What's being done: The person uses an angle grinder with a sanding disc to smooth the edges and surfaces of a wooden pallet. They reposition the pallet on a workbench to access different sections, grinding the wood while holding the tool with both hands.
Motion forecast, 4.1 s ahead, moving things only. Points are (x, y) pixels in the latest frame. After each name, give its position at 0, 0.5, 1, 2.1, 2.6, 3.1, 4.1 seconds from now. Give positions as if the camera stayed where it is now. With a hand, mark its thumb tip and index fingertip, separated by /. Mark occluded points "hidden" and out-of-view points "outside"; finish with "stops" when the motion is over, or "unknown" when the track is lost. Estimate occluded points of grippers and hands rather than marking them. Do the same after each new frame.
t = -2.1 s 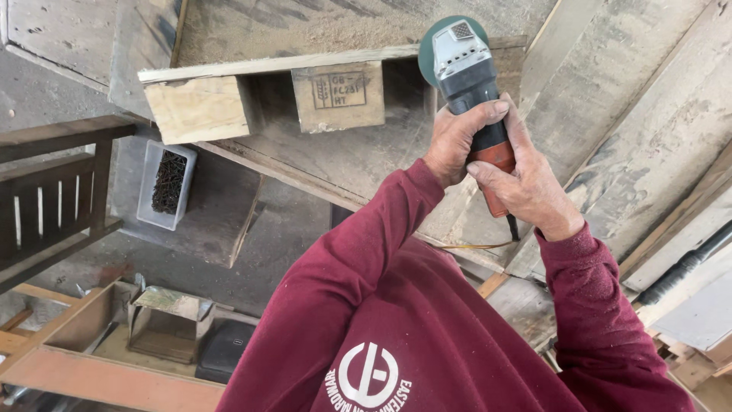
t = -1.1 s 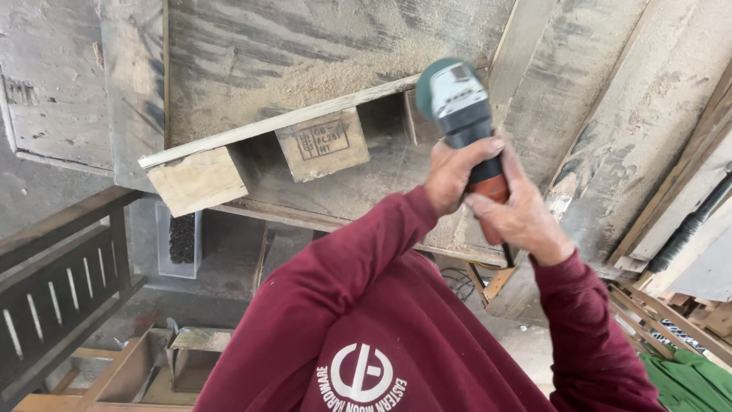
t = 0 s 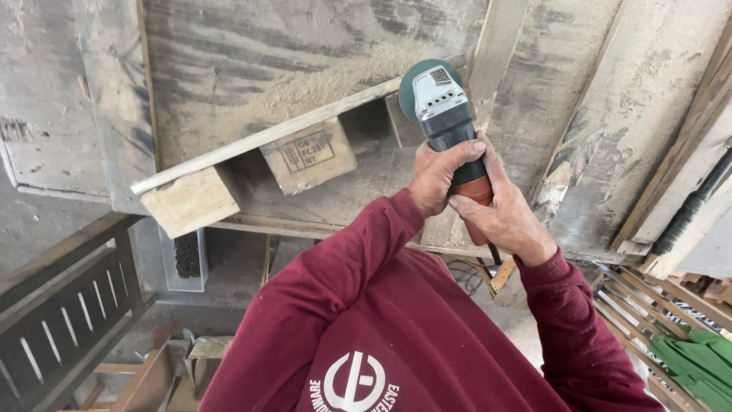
angle grinder with green sanding disc: (452, 140) (486, 118) (524, 117) (353, 196) (308, 215) (300, 220) (323, 204)
left hand: (477, 145)/(475, 135) (515, 127)/(510, 120) (548, 131)/(544, 123) (375, 206)/(373, 194) (326, 217)/(327, 207) (317, 218)/(319, 206) (336, 199)/(338, 185)
right hand: (453, 198)/(484, 131) (486, 181)/(522, 116) (504, 177)/(550, 121) (374, 259)/(383, 196) (334, 265)/(344, 207) (323, 268)/(332, 205) (341, 251)/(352, 186)

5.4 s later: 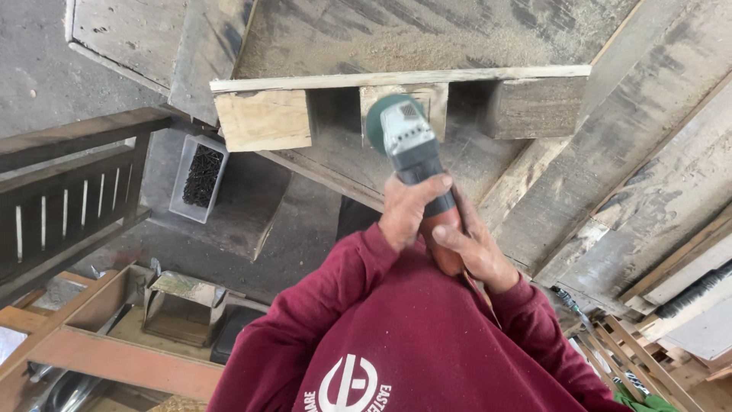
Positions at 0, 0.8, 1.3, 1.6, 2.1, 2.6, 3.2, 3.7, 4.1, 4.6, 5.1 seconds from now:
angle grinder with green sanding disc: (420, 169) (448, 168) (384, 184) (446, 192) (437, 202) (437, 186) (436, 172) (458, 161) (464, 161) (462, 191) (404, 203)
left hand: (443, 182)/(439, 173) (472, 180)/(467, 170) (411, 193)/(408, 181) (470, 204)/(465, 191) (460, 208)/(460, 200) (462, 189)/(459, 177) (463, 176)/(459, 167) (485, 178)/(481, 170) (491, 182)/(484, 171) (487, 199)/(480, 187) (428, 212)/(424, 201)
right hand: (436, 232)/(445, 181) (455, 229)/(469, 178) (409, 241)/(415, 183) (457, 255)/(471, 199) (456, 255)/(468, 198) (453, 238)/(463, 182) (451, 225)/(457, 171) (473, 226)/(484, 175) (477, 228)/(486, 180) (471, 245)/(483, 192) (425, 265)/(435, 198)

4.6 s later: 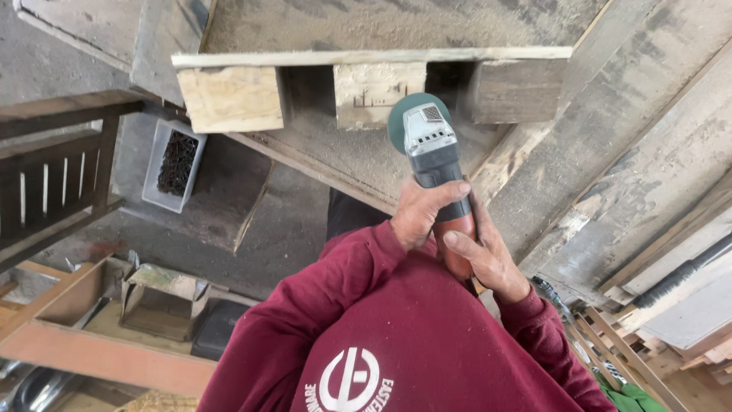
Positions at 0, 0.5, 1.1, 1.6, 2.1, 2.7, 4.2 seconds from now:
angle grinder with green sanding disc: (438, 175) (379, 188) (426, 188) (457, 182) (376, 175) (431, 180) (442, 185)
left hand: (463, 183)/(456, 171) (402, 197)/(399, 186) (448, 200)/(442, 185) (480, 199)/(475, 183) (396, 183)/(397, 172) (454, 196)/(449, 179) (467, 200)/(462, 190)
right hand: (447, 231)/(461, 178) (400, 252)/(411, 184) (436, 250)/(453, 187) (455, 247)/(480, 186) (393, 239)/(411, 174) (435, 245)/(459, 186) (444, 251)/(463, 196)

